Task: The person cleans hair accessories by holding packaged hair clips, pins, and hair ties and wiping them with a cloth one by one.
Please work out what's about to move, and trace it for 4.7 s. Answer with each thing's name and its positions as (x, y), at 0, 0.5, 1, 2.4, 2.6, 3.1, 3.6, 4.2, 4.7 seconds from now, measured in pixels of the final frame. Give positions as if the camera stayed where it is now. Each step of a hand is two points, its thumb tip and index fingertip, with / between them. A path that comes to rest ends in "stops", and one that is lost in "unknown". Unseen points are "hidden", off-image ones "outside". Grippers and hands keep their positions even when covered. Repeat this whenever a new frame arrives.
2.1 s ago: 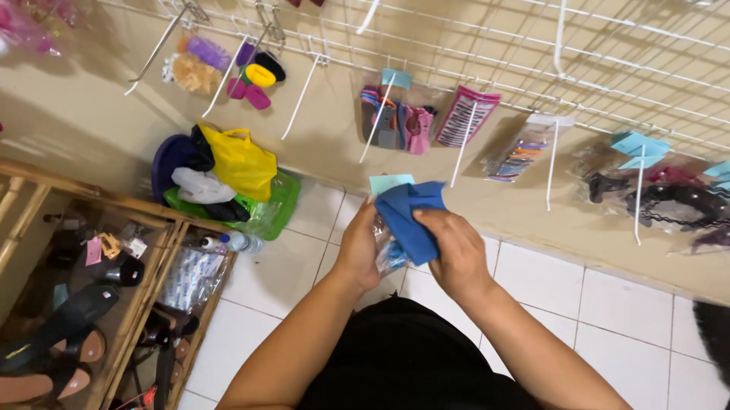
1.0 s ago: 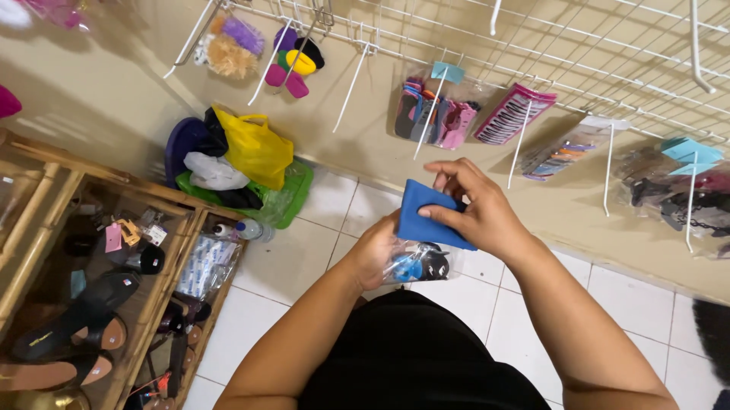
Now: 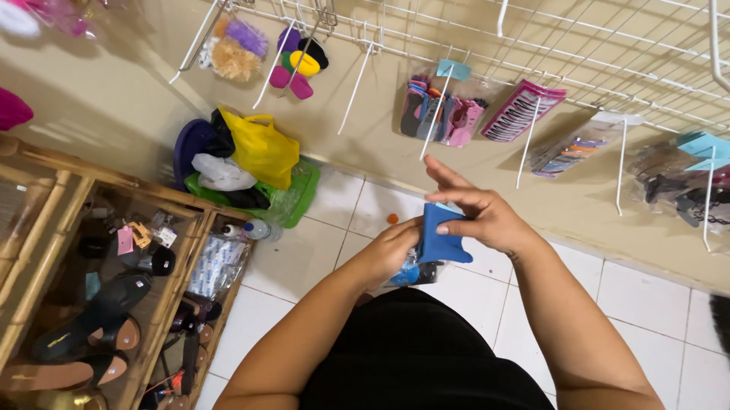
blue cloth: (441, 235) (442, 251) (476, 172) (401, 218) (445, 203) (401, 225) (415, 191) (404, 184) (415, 178)
packet of blue and black hair clips: (417, 262) (416, 265) (410, 229) (385, 191) (385, 196) (388, 171) (413, 175) (401, 223) (405, 223)
left hand: (421, 228)/(439, 221) (426, 235)/(442, 233) (391, 197)/(414, 197) (359, 170)/(396, 164) (352, 164)/(388, 153) (395, 175)/(362, 134) (412, 204)/(402, 144) (404, 218)/(412, 181) (402, 224)/(412, 171)
right hand: (442, 234)/(426, 202) (448, 245)/(440, 232) (471, 179)/(480, 156) (410, 242)/(383, 229) (461, 214)/(446, 195) (411, 238)/(393, 222) (429, 215)/(408, 192) (428, 209)/(399, 185) (436, 200)/(413, 172)

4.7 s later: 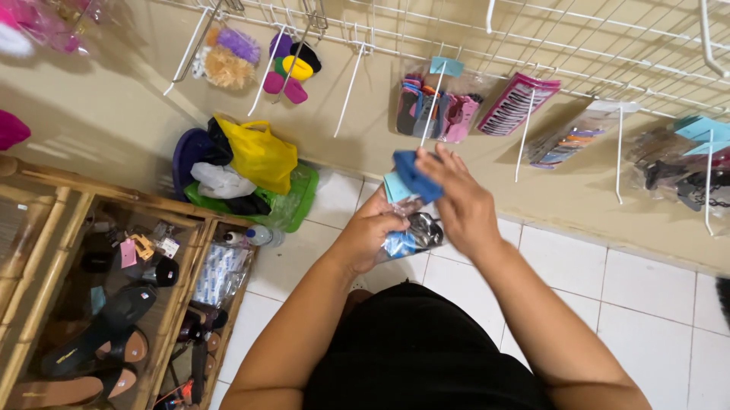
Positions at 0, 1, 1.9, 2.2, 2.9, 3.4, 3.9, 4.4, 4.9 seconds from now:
blue cloth: (416, 175) (461, 170) (472, 224) (429, 212) (424, 196) (447, 210) (413, 216) (420, 194) (448, 195)
packet of blue and black hair clips: (408, 221) (398, 201) (426, 216) (422, 214) (412, 231) (407, 205) (389, 183) (391, 184) (400, 180)
left hand: (406, 222)/(412, 168) (387, 217)/(387, 148) (403, 193)/(424, 178) (407, 202)/(419, 176) (403, 202)/(423, 184) (383, 173)/(404, 168) (360, 164)/(380, 153) (360, 167)/(376, 152) (371, 161)/(390, 144)
right hand: (438, 196)/(414, 170) (466, 185)/(459, 160) (476, 215)/(469, 202) (456, 219)/(440, 196) (444, 212)/(413, 192) (471, 225)/(439, 204) (420, 239)/(392, 227) (433, 212)/(423, 186) (462, 212)/(440, 188)

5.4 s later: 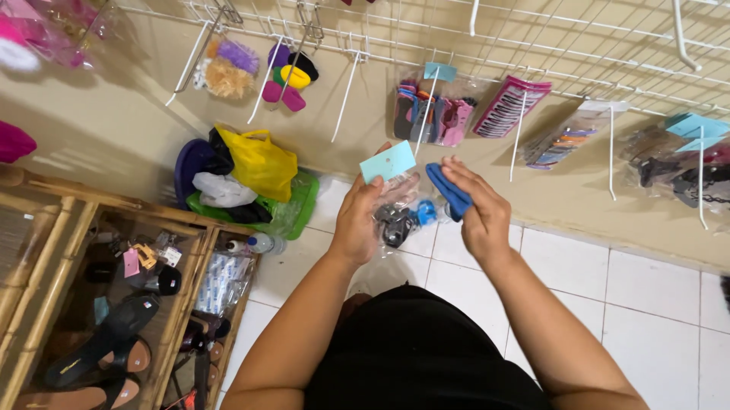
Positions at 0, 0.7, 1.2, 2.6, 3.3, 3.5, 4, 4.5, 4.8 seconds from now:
blue cloth: (449, 190) (416, 174) (407, 182) (435, 202) (490, 214) (485, 201) (455, 186) (448, 211) (499, 206)
packet of blue and black hair clips: (400, 199) (407, 216) (399, 226) (409, 186) (427, 190) (444, 195) (436, 203) (424, 179) (430, 185)
left hand: (379, 177)/(391, 148) (400, 196)/(413, 170) (395, 201)/(410, 184) (405, 167)/(385, 142) (404, 171)/(429, 165) (426, 183)/(438, 169) (425, 183)/(440, 169) (406, 165)/(427, 155) (407, 163)/(427, 153)
right hand: (459, 204)/(431, 176) (437, 196)/(408, 167) (422, 200)/(395, 174) (410, 221)/(432, 173) (503, 197)/(496, 185) (488, 205)/(479, 180) (461, 213)/(436, 180) (450, 237)/(424, 225) (513, 215)/(490, 198)

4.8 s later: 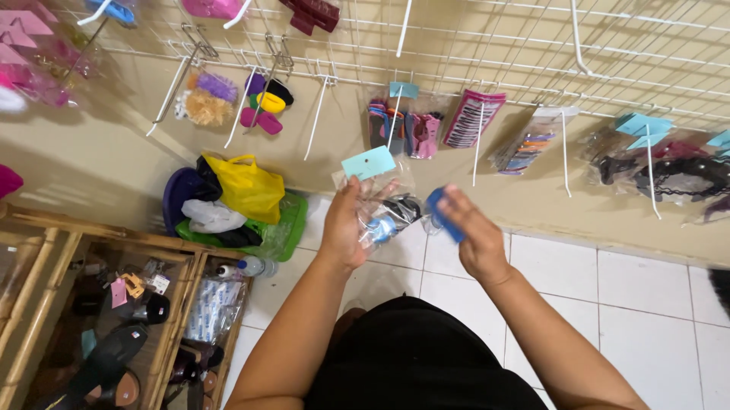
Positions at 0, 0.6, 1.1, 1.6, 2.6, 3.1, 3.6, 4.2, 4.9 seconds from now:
blue cloth: (445, 214) (439, 200) (452, 192) (456, 182) (431, 172) (307, 180) (305, 165) (460, 170) (520, 195)
packet of blue and black hair clips: (381, 199) (422, 205) (438, 212) (443, 226) (372, 214) (306, 203) (307, 196) (367, 166) (494, 211)
left hand: (356, 180)/(377, 169) (414, 190)/(426, 173) (430, 190)/(441, 173) (440, 203)/(448, 183) (353, 192)/(368, 177) (294, 176)/(314, 160) (300, 162)/(324, 153) (350, 127)/(382, 124) (499, 175)/(520, 162)
right hand: (460, 222)/(434, 207) (443, 215)/(426, 182) (458, 209)/(442, 178) (472, 200)/(450, 166) (442, 175)/(431, 151) (334, 205)/(291, 176) (322, 191)/(289, 158) (459, 178)/(458, 153) (543, 205)/(527, 172)

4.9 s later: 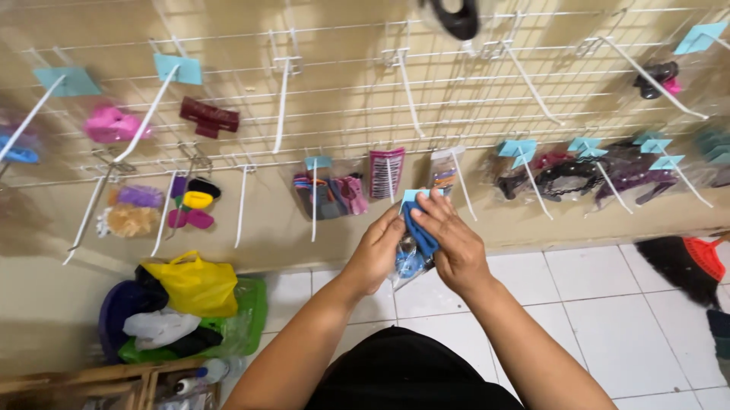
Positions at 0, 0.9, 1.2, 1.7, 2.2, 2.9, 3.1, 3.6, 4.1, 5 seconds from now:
blue cloth: (420, 229) (539, 259) (572, 266) outside outside outside outside outside (628, 209) (417, 361)
packet of blue and black hair clips: (409, 247) (494, 246) (531, 253) (694, 197) outside (727, 88) (699, 77) (665, 74) (675, 59) hidden
left hand: (402, 216)/(418, 199) (490, 214)/(502, 217) (529, 232)/(534, 236) (698, 169)/(700, 173) outside (727, 90)/(691, 61) (692, 104)/(644, 72) (652, 102)/(619, 84) (599, 163)/(586, 156) (385, 371)/(375, 354)
right hand: (442, 231)/(417, 209) (524, 237)/(518, 219) (558, 246)/(562, 243) (719, 197)/(723, 189) outside outside outside outside (617, 188)/(606, 182) (402, 348)/(384, 338)

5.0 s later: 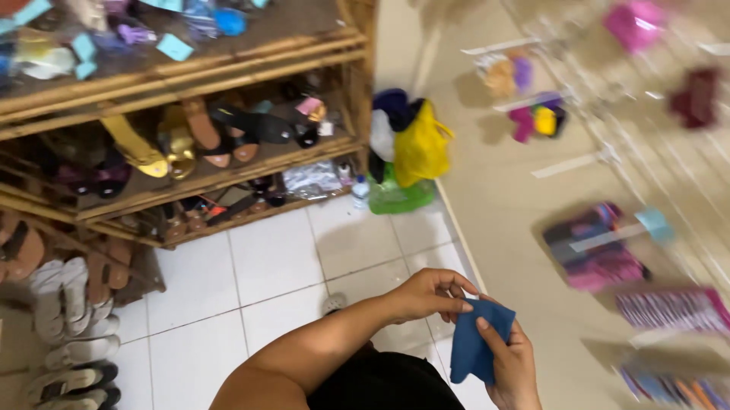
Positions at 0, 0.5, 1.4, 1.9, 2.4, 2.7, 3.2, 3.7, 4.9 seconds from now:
blue cloth: (479, 339) (381, 199) outside outside outside outside (426, 113) (563, 206) (671, 355)
packet of teal and black hair clips: hidden outside outside outside outside outside (372, 98) (475, 200) (608, 342)
left hand: (466, 307)/(474, 294) (334, 161)/(337, 150) (269, 37)/outside (271, 38)/outside (278, 49)/outside (286, 54)/(257, 1) (341, 81)/(374, 76) (468, 182)/(491, 187) (600, 314)/(616, 323)
right hand: (483, 321)/(481, 301) (376, 198)/(374, 195) outside outside outside outside (418, 107)/(421, 97) (553, 216)/(562, 200) (663, 367)/(677, 333)

